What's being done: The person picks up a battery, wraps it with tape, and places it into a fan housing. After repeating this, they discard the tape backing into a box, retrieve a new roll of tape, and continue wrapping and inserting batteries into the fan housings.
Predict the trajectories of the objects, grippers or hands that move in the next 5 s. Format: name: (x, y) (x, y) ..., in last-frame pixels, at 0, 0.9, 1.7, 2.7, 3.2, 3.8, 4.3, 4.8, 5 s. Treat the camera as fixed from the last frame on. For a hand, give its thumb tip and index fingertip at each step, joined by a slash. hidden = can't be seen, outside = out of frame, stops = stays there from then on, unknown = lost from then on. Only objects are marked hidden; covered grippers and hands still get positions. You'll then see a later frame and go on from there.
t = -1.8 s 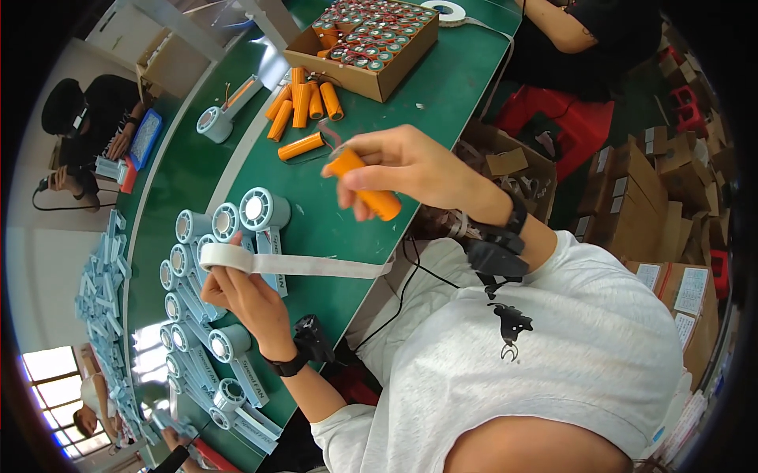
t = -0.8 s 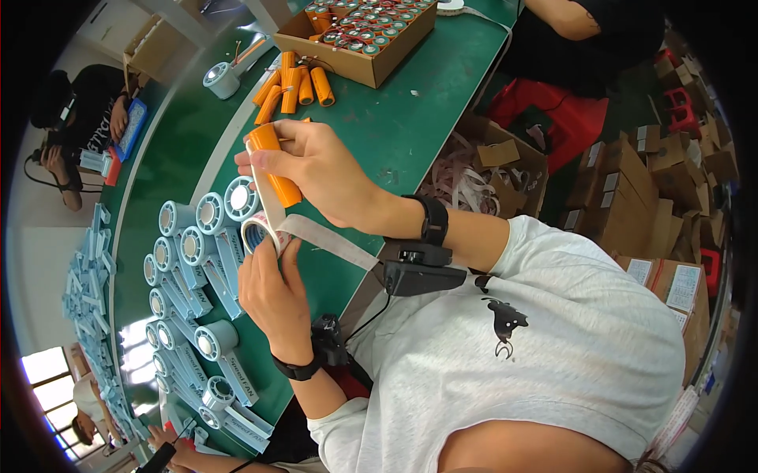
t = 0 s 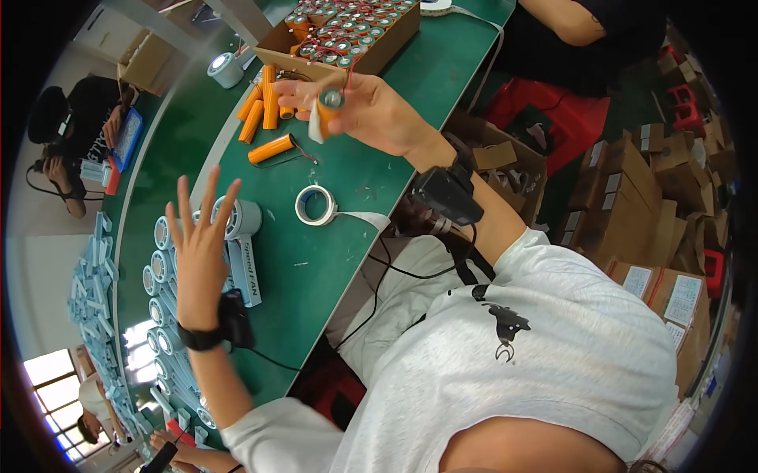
orange battery with wires: (328, 112) (302, 238) hidden (311, 234) (312, 233) (204, 237) hidden hidden hidden
small white tape roll: (315, 206) (315, 206) (315, 206) (315, 206) (315, 206) (315, 206) (309, 169) hidden hidden
light blue fan housing: (243, 239) (286, 258) (277, 274) (291, 258) (287, 263) (195, 265) (165, 163) stops
long white tape backing strip: (367, 219) (367, 219) (367, 219) (367, 219) (367, 219) (367, 219) (389, 215) (521, 128) (541, 152)
left hand: (199, 225)/(223, 188) (289, 269)/(284, 257) (263, 251)/(263, 248) (286, 255)/(274, 249) (285, 249)/(277, 241) (198, 307)/(178, 272) (241, 198)/(227, 110) (474, 196)/(467, 199) (461, 132)/(454, 138)
right hand: (334, 110)/(305, 88) (313, 247)/(285, 244) (312, 247)/(301, 245) (313, 243)/(285, 233) (307, 236)/(287, 230) (343, 205)/(347, 182) (334, 180)/(335, 179) outside (566, 86)/(572, 88)

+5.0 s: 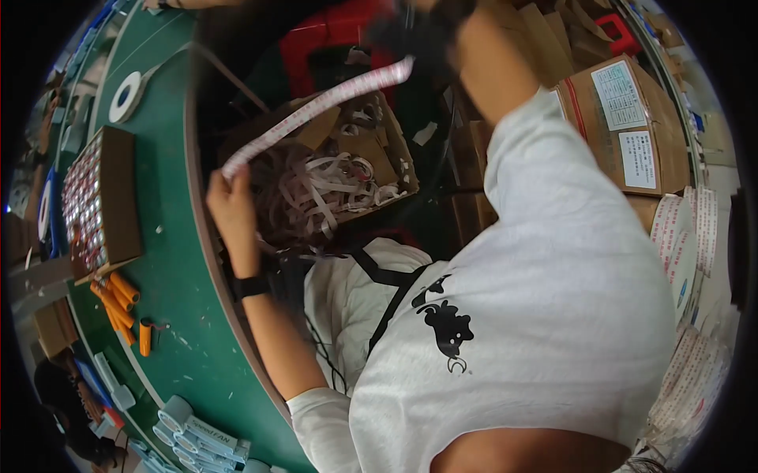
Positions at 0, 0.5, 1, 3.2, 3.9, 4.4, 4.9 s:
long white tape backing strip: (317, 106) (305, 132) (326, 186) (278, 184) (322, 218) (358, 126) (275, 170)
left hand: (241, 168)/(243, 178) (299, 155)/(293, 146) (318, 238)/(322, 237) (317, 209)/(301, 195) (382, 204)/(364, 199) (311, 254)/(310, 245) (309, 214)/(272, 197)
right hand: (278, 23)/(290, 16) (333, 145)/(334, 138) (336, 174)/(340, 166) (279, 186)/(280, 184) (319, 246)/(313, 240) outside/(396, 2) (292, 193)/(277, 175)

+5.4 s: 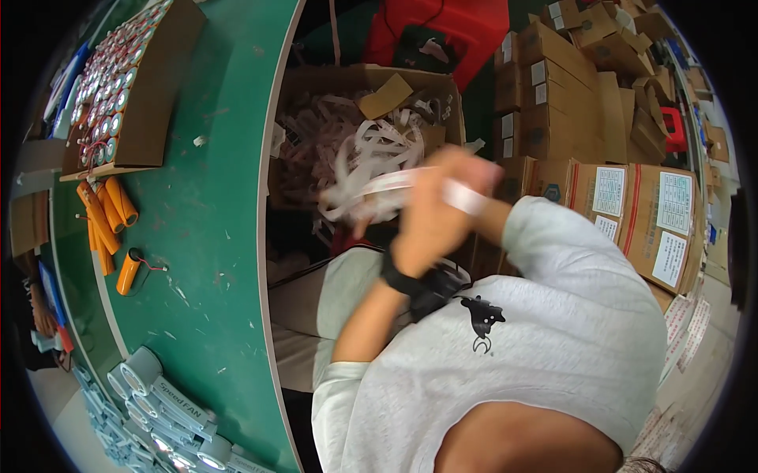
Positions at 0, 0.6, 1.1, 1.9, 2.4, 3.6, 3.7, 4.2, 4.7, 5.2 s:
long white tape backing strip: (379, 187) (407, 32) (376, 133) (331, 26) (383, 149) stops
large white tape roll: hidden hidden hidden (659, 365) (659, 365) (706, 326) (702, 303) (666, 358) (660, 429) outside
stack of white tape rolls: hidden hidden hidden (665, 342) (665, 342) (711, 358) (708, 339) (679, 410) stops
left hand: (483, 179)/(481, 168) (311, 100)/(324, 96) (347, 194)/(336, 176) outside (357, 114)/(359, 118) (475, 171)/(495, 95) (460, 169)/(478, 89) (587, 285)/(586, 217) (649, 323)/(673, 288) (185, 457)/(150, 416)
right hand: (402, 207)/(401, 200) outside (377, 131)/(374, 125) (397, 72)/(395, 69) (387, 74)/(388, 76) (702, 333)/(716, 325) (681, 314)/(707, 305) (652, 347)/(680, 345) (637, 448)/(654, 435) unknown

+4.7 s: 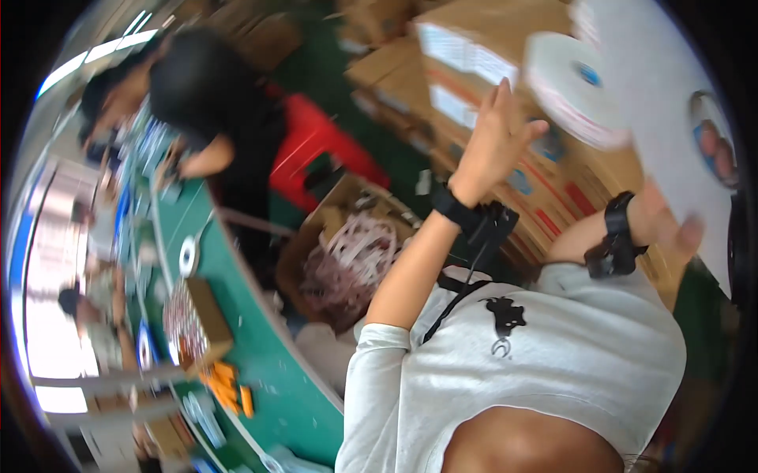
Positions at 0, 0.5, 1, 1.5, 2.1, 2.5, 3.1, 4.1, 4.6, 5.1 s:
large white tape roll: (681, 130) (263, 456) (386, 470) outside (500, 470) (406, 465) (435, 463) (343, 410) (356, 398) (358, 395)
bunch of light blue fan housings: hidden (162, 434) (187, 410) (195, 403) outside outside stops
light blue fan housing: hidden outside outside outside outside outside (210, 432) (318, 450) stops
light blue fan housing: hidden outside outside outside outside outside (211, 449) outside stops
left hand: (535, 123)/(507, 80) outside outside outside outside outside outside (374, 435)/(355, 446) (387, 424)/(369, 434) (385, 421)/(371, 435)
right hand: (686, 187)/(688, 143) outside outside (209, 406)/(206, 424) outside outside (229, 442)/(225, 458) (376, 386)/(350, 401) (382, 380)/(363, 391) (385, 383)/(368, 392)

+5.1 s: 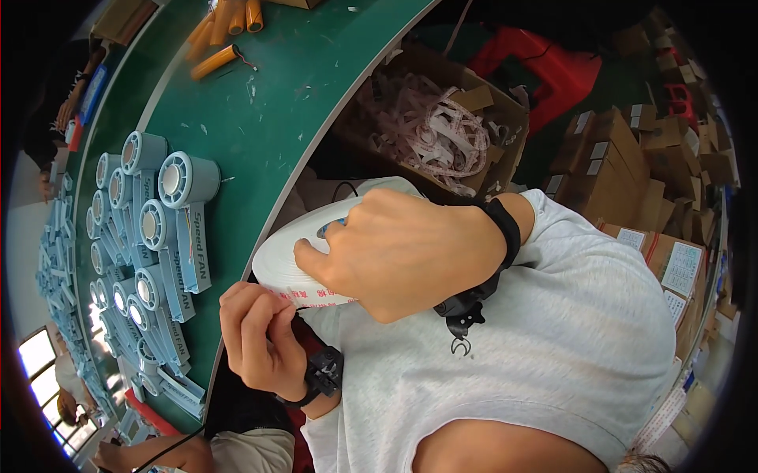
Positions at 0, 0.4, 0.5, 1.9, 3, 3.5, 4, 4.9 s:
large white tape roll: (332, 240) (328, 231) (327, 228) (332, 215) (330, 211) (331, 211) (329, 212) (314, 189)
left hand: (306, 300)/(273, 293) (305, 304)/(280, 294) (304, 302)/(278, 291) (295, 300)/(285, 290) (297, 295)/(287, 292) (300, 303)/(288, 290) (290, 300)/(279, 294) (238, 331)/(244, 333)
right hand: (369, 274)/(346, 256) (371, 267)/(347, 251) (370, 266)/(347, 248) (370, 256)/(328, 231) (372, 254)/(329, 231) (372, 254)/(327, 231) (378, 253)/(335, 237) (359, 156)/(289, 170)

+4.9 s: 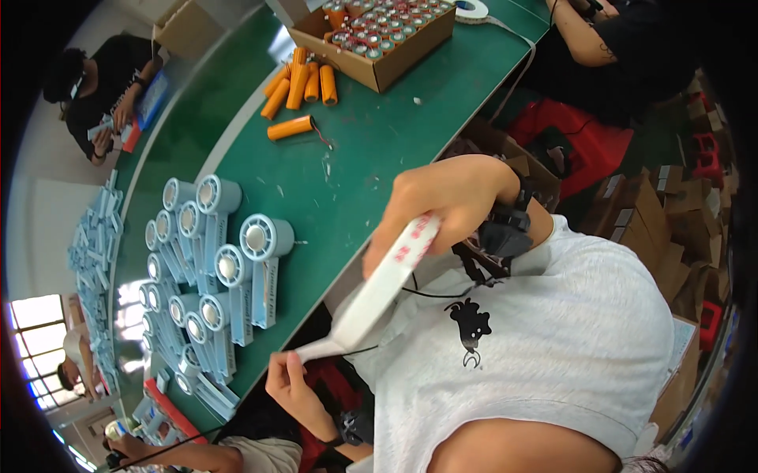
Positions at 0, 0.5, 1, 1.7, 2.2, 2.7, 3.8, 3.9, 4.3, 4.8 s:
large white tape roll: (385, 281) (209, 340) (160, 308) (163, 270) (175, 257) (173, 204) (311, 140) stops
light blue fan housing: (265, 257) (265, 257) (265, 257) (265, 257) (265, 257) (265, 257) (285, 241) stops
orange battery with wires: (290, 128) (281, 129) (292, 152) (266, 162) (175, 210) (229, 101) (339, 187) (336, 192) (312, 230) hidden
left hand: (294, 357)/(298, 359) (191, 352)/(184, 326) (154, 336)/(145, 300) (188, 279)/(162, 273) (213, 259)/(177, 254) (244, 197)/(205, 212) (265, 262)/(272, 213) (268, 259)/(275, 213) (288, 256)/(292, 237) (282, 240)/(278, 231)
right hand: (417, 260)/(368, 262) (290, 143)/(290, 124) (292, 131)/(296, 120) (256, 173)/(245, 164) (181, 227)/(186, 214) (220, 70)/(211, 79) (340, 190)/(319, 157) (337, 197)/(315, 166) (318, 247)/(298, 234) (332, 233)/(317, 227)

